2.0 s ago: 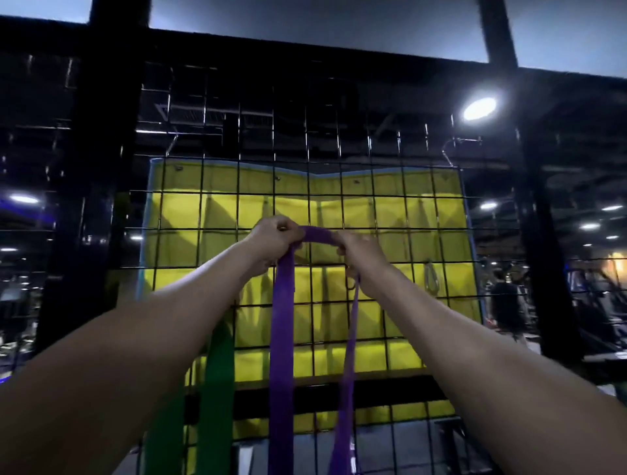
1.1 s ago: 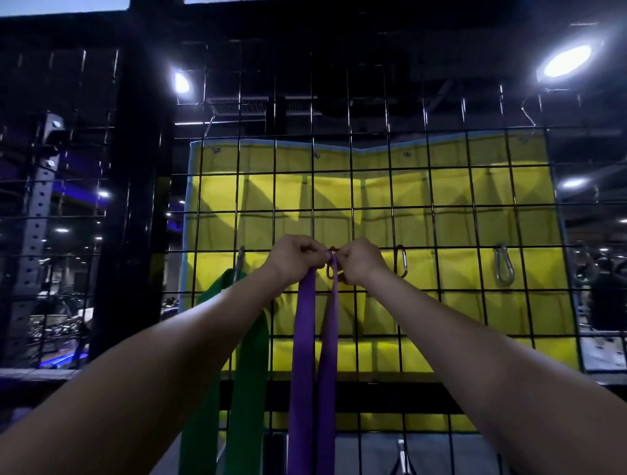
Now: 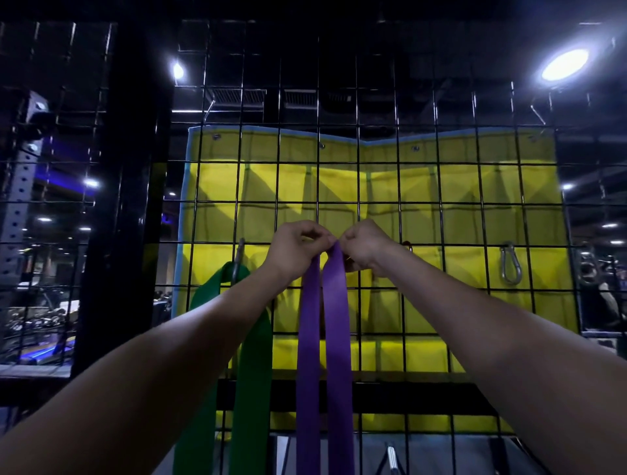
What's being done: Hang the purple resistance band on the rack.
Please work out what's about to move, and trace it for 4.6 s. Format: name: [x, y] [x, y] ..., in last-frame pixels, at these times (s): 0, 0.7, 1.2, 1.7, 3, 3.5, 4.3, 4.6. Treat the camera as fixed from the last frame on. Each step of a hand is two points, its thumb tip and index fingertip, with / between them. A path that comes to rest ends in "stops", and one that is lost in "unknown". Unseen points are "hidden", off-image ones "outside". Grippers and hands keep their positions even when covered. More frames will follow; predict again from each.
purple resistance band: [310, 353] [307, 358] [306, 358] [309, 354] [294, 377] [305, 381] [300, 383] [295, 378]
left hand: [332, 238]/[332, 239] [328, 247]/[328, 246] [326, 248]/[329, 244] [323, 244]/[325, 239] [324, 262]/[325, 265] [327, 263]/[326, 262] [319, 263]/[326, 263] [328, 273]/[331, 268]
right hand: [334, 244]/[334, 253] [336, 249]/[335, 252] [329, 251]/[330, 254] [331, 251]/[329, 252] [327, 251]/[329, 254] stops

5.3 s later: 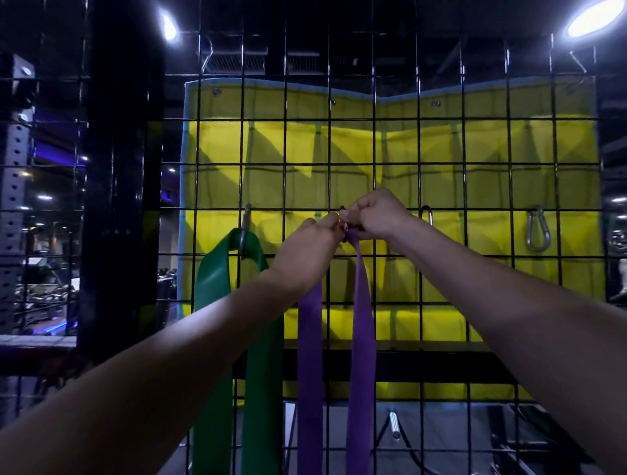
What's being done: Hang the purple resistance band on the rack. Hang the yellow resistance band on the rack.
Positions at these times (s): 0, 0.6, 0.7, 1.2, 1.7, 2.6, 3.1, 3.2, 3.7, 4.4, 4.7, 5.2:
purple resistance band: [310, 353] [314, 351] [319, 352] [326, 348] [320, 361] [290, 365] stops
left hand: [338, 235]/[345, 229] [341, 228]/[345, 228] [342, 225]/[345, 222] [336, 227]/[345, 223] [328, 257]/[339, 224] outside unknown
right hand: [340, 212]/[344, 223] [356, 237]/[339, 228] [360, 234]/[341, 225] [353, 226]/[346, 225] [359, 267]/[346, 225] outside unknown

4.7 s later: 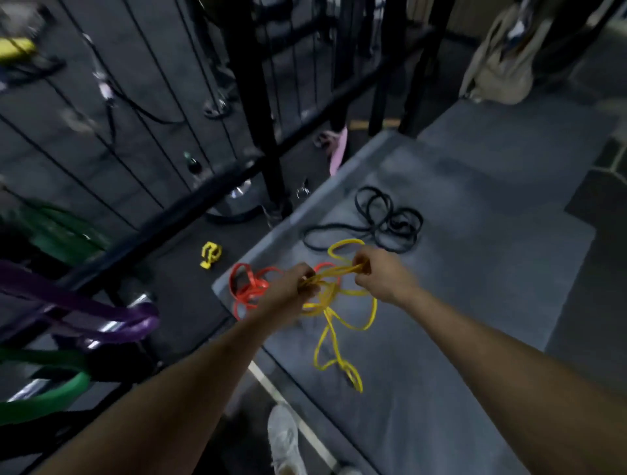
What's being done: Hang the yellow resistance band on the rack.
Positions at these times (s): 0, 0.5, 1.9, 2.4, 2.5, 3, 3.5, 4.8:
yellow resistance band: [331, 304] outside hidden hidden hidden hidden hidden hidden
left hand: [322, 286]/[314, 288] outside unknown
right hand: [357, 277]/[351, 267] outside unknown

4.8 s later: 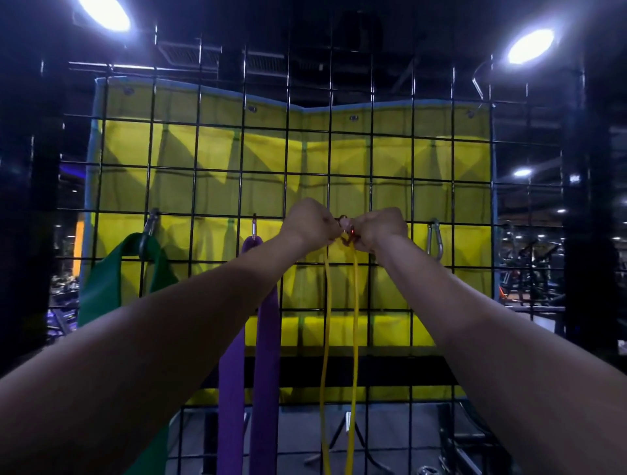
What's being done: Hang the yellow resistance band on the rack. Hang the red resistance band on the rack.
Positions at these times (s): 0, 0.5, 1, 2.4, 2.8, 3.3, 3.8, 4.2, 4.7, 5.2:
yellow resistance band: [356, 348] [356, 360] [355, 362] [365, 417] outside stops
left hand: [337, 228]/[331, 235] [349, 242]/[344, 239] [341, 243]/[341, 240] [339, 305]/[342, 270] [363, 379]/[371, 341] outside outside outside outside outside
right hand: [334, 219]/[348, 228] [344, 220]/[342, 227] [341, 218]/[343, 228] [374, 292]/[369, 263] [414, 383]/[417, 351] outside outside outside outside outside

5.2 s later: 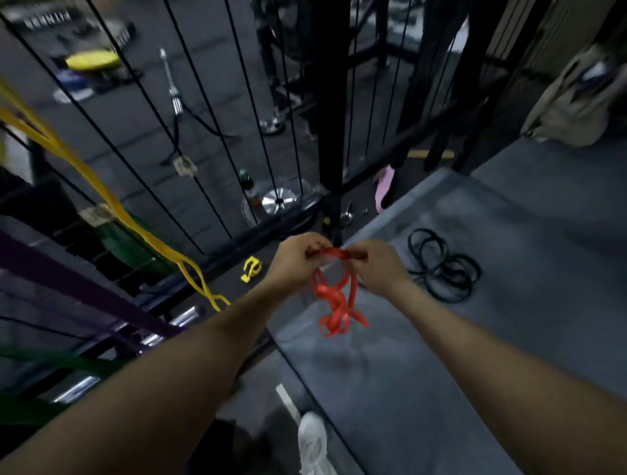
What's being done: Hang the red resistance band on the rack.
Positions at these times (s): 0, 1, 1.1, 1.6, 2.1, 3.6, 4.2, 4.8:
red resistance band: [338, 296] hidden hidden hidden hidden hidden hidden outside

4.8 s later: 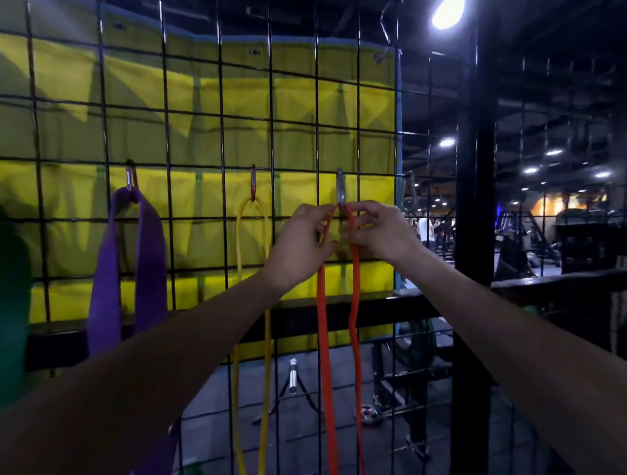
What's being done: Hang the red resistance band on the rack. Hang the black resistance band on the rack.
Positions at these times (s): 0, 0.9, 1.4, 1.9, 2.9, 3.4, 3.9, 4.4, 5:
red resistance band: [323, 338] [345, 400] stops
left hand: [332, 243]/[336, 200] [428, 382]/[428, 345] outside outside outside outside [615, 470]/[595, 455] [504, 403]/[502, 400] [600, 282]/[580, 286]
right hand: [342, 237]/[341, 209] [450, 384]/[437, 359] outside outside outside outside [608, 463]/[603, 455] outside [579, 305]/[562, 304]

